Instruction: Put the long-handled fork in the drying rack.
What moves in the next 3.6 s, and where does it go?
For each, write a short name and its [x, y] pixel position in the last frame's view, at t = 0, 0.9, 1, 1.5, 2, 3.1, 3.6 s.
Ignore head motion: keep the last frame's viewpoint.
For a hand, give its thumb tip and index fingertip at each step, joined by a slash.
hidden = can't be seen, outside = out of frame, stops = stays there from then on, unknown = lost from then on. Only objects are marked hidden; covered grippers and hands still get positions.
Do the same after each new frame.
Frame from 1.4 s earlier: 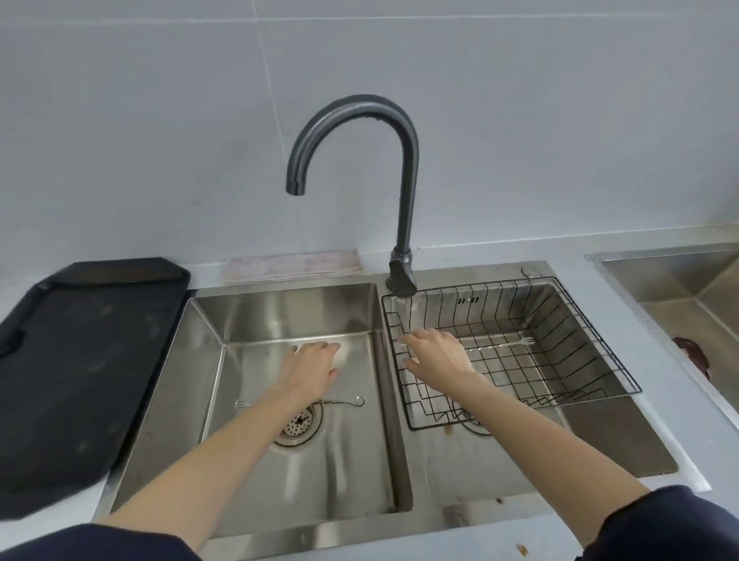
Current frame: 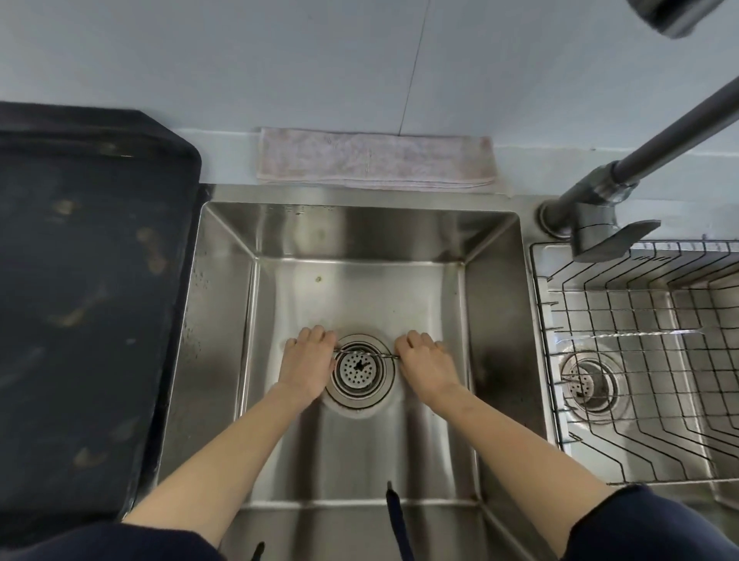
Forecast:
long twisted metal fork: [363, 354] [363, 348] [365, 349] [426, 382] [650, 426] [657, 390] [660, 392]
left hand: [333, 351]/[333, 336] [324, 335]/[335, 320] [322, 334]/[335, 319] [366, 352]/[379, 338] [582, 384]/[565, 365] [606, 382]/[598, 374] [606, 385]/[598, 375]
right hand: [412, 357]/[402, 343] [430, 347]/[411, 331] [437, 346]/[416, 327] [519, 367]/[486, 337] [720, 399]/[688, 366] [708, 379]/[681, 371] [708, 382]/[677, 374]

